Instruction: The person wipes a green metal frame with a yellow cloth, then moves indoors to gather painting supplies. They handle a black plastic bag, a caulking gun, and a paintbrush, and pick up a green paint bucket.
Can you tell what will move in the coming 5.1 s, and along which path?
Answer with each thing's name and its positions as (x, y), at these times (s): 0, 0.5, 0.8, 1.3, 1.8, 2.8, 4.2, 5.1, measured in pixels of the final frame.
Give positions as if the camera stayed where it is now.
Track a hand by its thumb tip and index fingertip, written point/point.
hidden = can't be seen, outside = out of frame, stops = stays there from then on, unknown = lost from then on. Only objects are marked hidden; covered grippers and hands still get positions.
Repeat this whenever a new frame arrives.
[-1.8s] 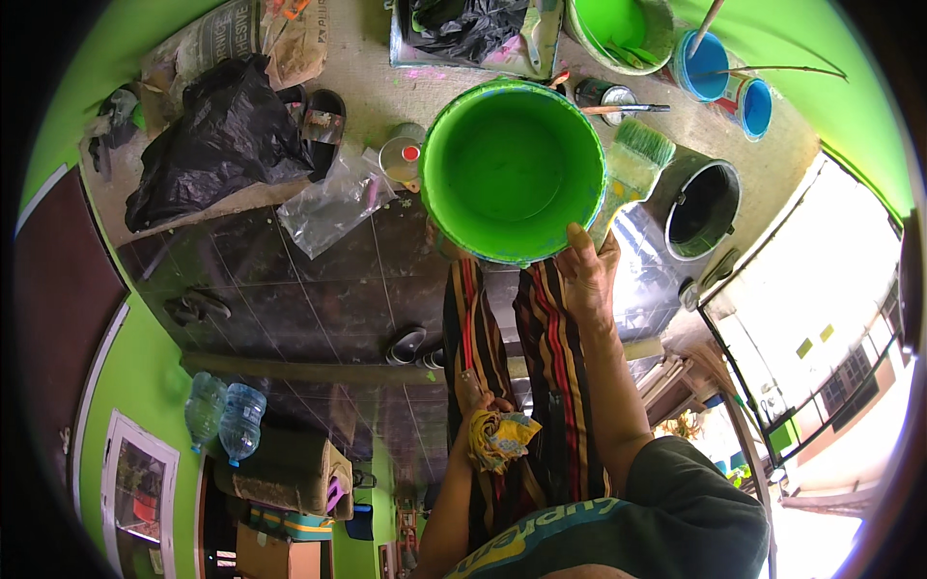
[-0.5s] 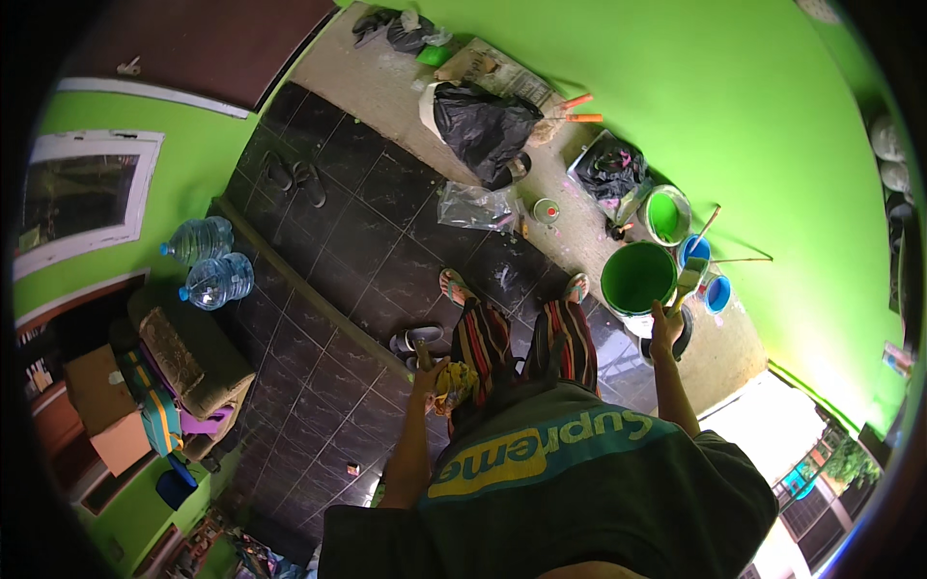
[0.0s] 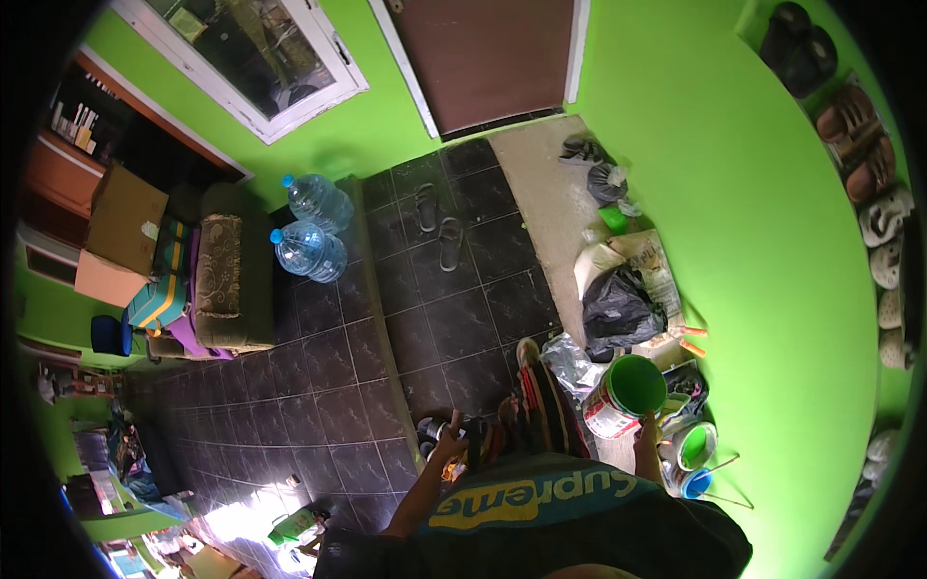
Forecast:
green paint bucket: (629, 392) (622, 286) (592, 200) (464, 154) (365, 143) (376, 118) (354, 138) (423, 141)
wide paintbrush: (668, 410) (661, 280) (626, 184) (489, 121) (378, 108) (387, 88) (368, 92) (447, 106)
crumpled yellow cloth: (453, 468) (431, 380) (447, 339) (375, 266) (369, 182) (385, 163) (339, 199) (350, 305)
short brown stick-like tool: (455, 421) (401, 345) (417, 310) (351, 251) (344, 188) (364, 167) (313, 195) hidden
left hand: (464, 440)/(454, 432) (409, 348)/(403, 357) (423, 317)/(421, 329) (368, 249)/(372, 256) (354, 174)/(363, 177) (370, 158)/(383, 159) (323, 187)/(333, 187) (326, 315)/(342, 296)
right hand: (647, 407)/(641, 417) (632, 288)/(640, 307) (602, 206)/(612, 215) (483, 144)/(490, 143) (382, 126)/(388, 123) (391, 100)/(397, 98) (374, 110)/(379, 112) (438, 123)/(442, 127)

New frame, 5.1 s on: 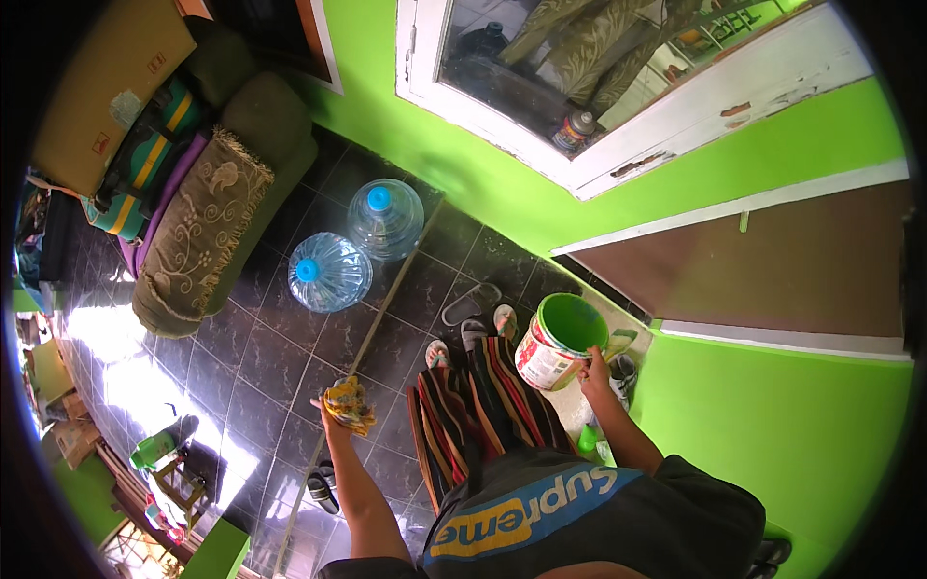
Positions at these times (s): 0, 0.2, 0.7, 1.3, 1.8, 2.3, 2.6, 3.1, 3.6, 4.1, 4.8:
green paint bucket: (561, 339) (567, 342) (570, 348) (571, 344) (561, 340) (538, 319) (541, 341) (586, 333) (552, 353) (555, 380) (583, 343)
wide paintbrush: (616, 346) (619, 352) (620, 347) (615, 335) (607, 331) (589, 316) (594, 342) (629, 346) (596, 365) (588, 398) (569, 487)
crumpled yellow cloth: (348, 405) (349, 404) (358, 363) (335, 347) (371, 365) (434, 416) (430, 375) (495, 316) (473, 371) (488, 397) (547, 352)
short brown stick-like tool: hidden hidden (330, 357) (309, 338) (346, 351) hidden hidden hidden hidden hidden hidden
left hand: (314, 394)/(342, 382) (317, 398)/(341, 384) (320, 363)/(341, 356) (316, 343)/(310, 340) (346, 368)/(342, 369) (420, 395)/(417, 397) (423, 343)/(419, 340) (525, 277)/(526, 265) (513, 339)/(501, 342) (517, 372)/(511, 370) (570, 335)/(560, 348)
right hand: (592, 346)/(590, 357) (595, 354)/(593, 364) (599, 357)/(599, 362) (605, 355)/(606, 359) (592, 346)/(594, 352) (567, 340)/(568, 345) (569, 356)/(567, 363) (597, 355)/(595, 358) (569, 383)/(569, 383) (566, 420)/(563, 424) (552, 501)/(546, 503)

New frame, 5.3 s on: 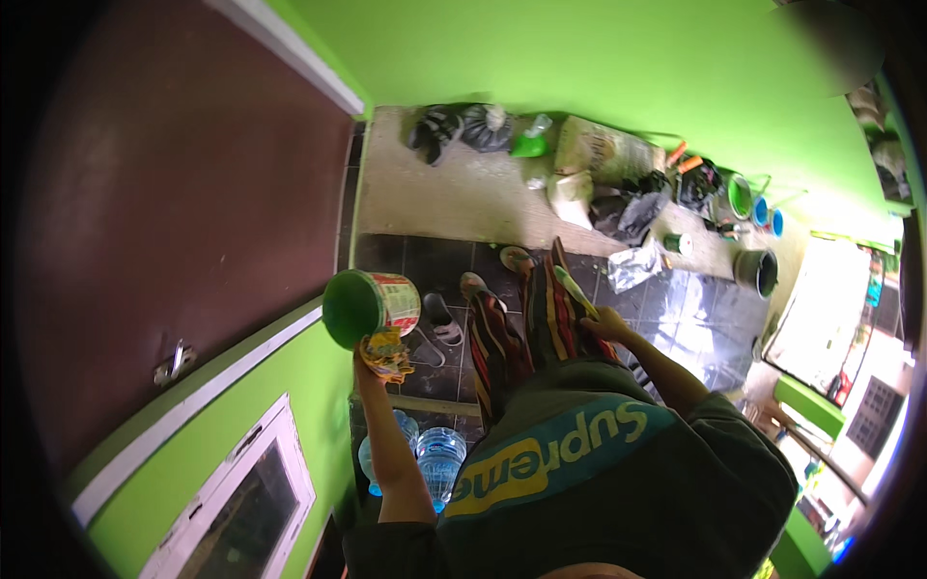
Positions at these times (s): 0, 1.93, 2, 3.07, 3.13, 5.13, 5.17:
green paint bucket: (369, 308) (329, 324) (331, 325) (362, 312) (360, 311) (602, 171) (604, 163)
wide paintbrush: (574, 292) (609, 313) (609, 313) (582, 297) (584, 297) (672, 230) (671, 225)
crumpled yellow cloth: (385, 355) (364, 348) (366, 349) (397, 345) (395, 344) (592, 228) (592, 217)
left hand: (363, 334)/(386, 328) (335, 341)/(348, 325) (336, 342)/(350, 326) (370, 333)/(384, 322) (365, 328)/(380, 317) (583, 197)/(579, 203) (584, 188)/(580, 195)
right hand: (582, 322)/(590, 322) (620, 323)/(626, 335) (619, 322)/(626, 334) (590, 321)/(602, 328) (594, 318)/(606, 326) (675, 258)/(674, 268) (675, 255)/(674, 264)

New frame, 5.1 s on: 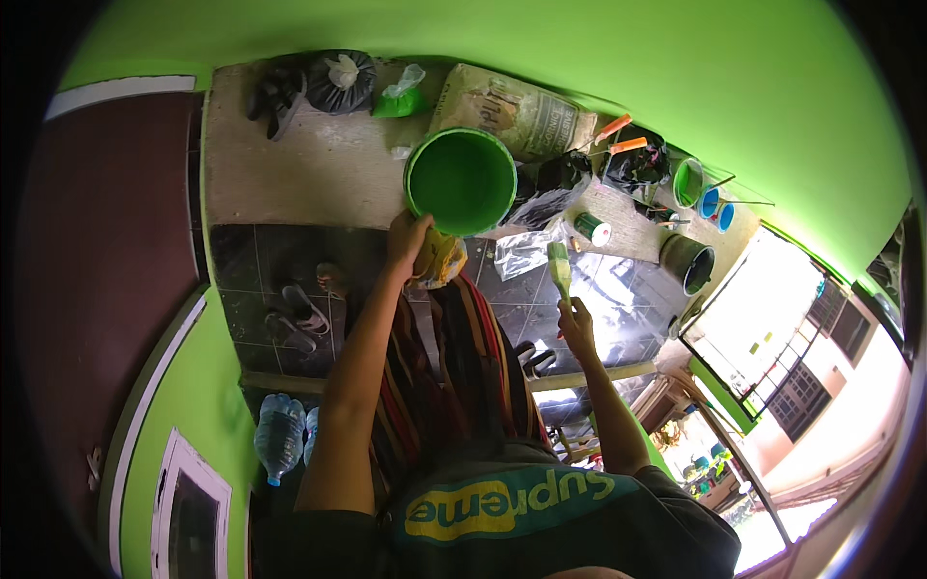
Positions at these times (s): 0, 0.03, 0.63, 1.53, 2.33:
green paint bucket: (461, 181) (468, 165) (507, 101) (514, 96) (514, 96)
wide paintbrush: (561, 272) (563, 262) (581, 125) (555, 129) hidden
crumpled yellow cloth: (439, 258) (443, 239) (473, 153) (431, 324) (462, 386)
left hand: (429, 213)/(428, 216) (435, 197)/(433, 201) (482, 111)/(471, 120) (431, 289)/(436, 288) (486, 362)/(486, 364)
right hand: (562, 298)/(559, 306) (564, 292)/(560, 300) (576, 129)/(562, 135) (444, 309)/(436, 304) (494, 429)/(502, 424)

